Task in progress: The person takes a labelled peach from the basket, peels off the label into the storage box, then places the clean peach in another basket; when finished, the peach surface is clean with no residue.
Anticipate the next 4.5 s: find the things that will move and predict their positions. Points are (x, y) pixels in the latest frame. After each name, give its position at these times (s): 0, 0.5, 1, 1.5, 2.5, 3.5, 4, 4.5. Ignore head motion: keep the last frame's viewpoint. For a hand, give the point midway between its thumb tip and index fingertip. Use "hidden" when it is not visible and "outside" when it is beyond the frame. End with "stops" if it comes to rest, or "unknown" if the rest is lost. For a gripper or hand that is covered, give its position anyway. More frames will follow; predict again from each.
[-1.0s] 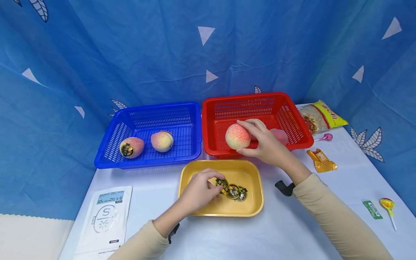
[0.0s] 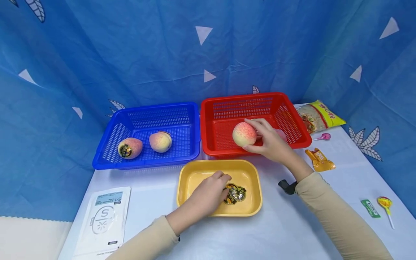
pink and yellow peach: (244, 134) (253, 131) (265, 122) (246, 128) (232, 137) (228, 139) stops
left hand: (229, 185) (211, 149) (208, 143) unknown
right hand: (244, 134) (254, 131) (266, 123) (247, 127) (231, 136) (216, 129) (179, 133) (157, 141)

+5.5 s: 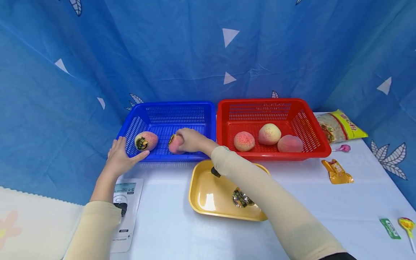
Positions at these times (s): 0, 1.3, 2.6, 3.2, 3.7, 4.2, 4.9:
pink and yellow peach: (177, 143) (180, 139) (220, 140) (224, 141) (234, 140) (251, 138) (260, 137)
black and gold label: (172, 139) (175, 137) (215, 139) (219, 143) (226, 155) (239, 193) (240, 197)
left hand: (132, 143) (131, 145) (213, 139) (219, 145) (225, 157) (240, 194) (238, 198)
right hand: (175, 141) (175, 138) (214, 140) (218, 143) (230, 142) (246, 139) (255, 138)

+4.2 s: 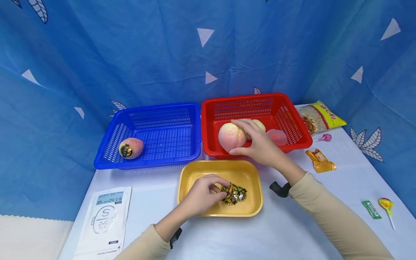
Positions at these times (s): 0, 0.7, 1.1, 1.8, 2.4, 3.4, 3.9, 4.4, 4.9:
pink and yellow peach: (232, 137) (241, 136) (246, 134) (274, 116) (270, 118) (265, 120) stops
left hand: (228, 193) (227, 196) (231, 188) (208, 148) unknown
right hand: (229, 137) (239, 136) (244, 134) (273, 112) (269, 115) (259, 117) (222, 126) (180, 134) (149, 133)

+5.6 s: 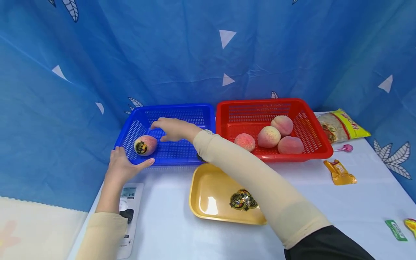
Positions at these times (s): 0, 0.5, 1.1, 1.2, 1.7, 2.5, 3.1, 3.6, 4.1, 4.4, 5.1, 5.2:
pink and yellow peach: (146, 145) (146, 145) (150, 146) (151, 145) (157, 144) (164, 145) (169, 145) (167, 137) (188, 132) (210, 138) (238, 148) (239, 151)
black and gold label: (141, 147) (141, 148) (143, 147) (145, 147) (152, 145) (157, 145) (162, 145) (161, 131) (183, 126) (208, 132) (239, 142) (240, 146)
left hand: (132, 153) (133, 153) (133, 153) (133, 153) (133, 153) (134, 154) (133, 154) (133, 154) (132, 154) (132, 153) (188, 141) (207, 142)
right hand: (153, 136) (151, 142) (148, 145) (149, 146) (150, 147) (153, 150) (158, 147) (156, 135) (177, 127) (200, 133) (233, 142) (233, 145)

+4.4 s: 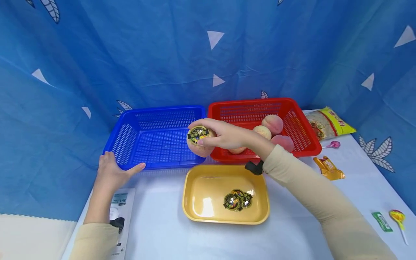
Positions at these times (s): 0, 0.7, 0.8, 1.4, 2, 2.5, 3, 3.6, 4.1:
pink and yellow peach: (202, 140) (230, 149) (230, 152) (232, 158) (235, 159) (250, 152) (254, 150) (259, 147) (261, 131)
black and gold label: (199, 134) (231, 144) (232, 147) (234, 153) (237, 157) (229, 184) (231, 199) (231, 203) (231, 203)
left hand: (122, 158) (179, 144) (199, 145) (230, 148) (230, 158) (225, 185) (228, 200) (223, 170) (213, 149)
right hand: (192, 136) (225, 143) (225, 146) (226, 158) (229, 163) (245, 155) (250, 152) (254, 147) (257, 129)

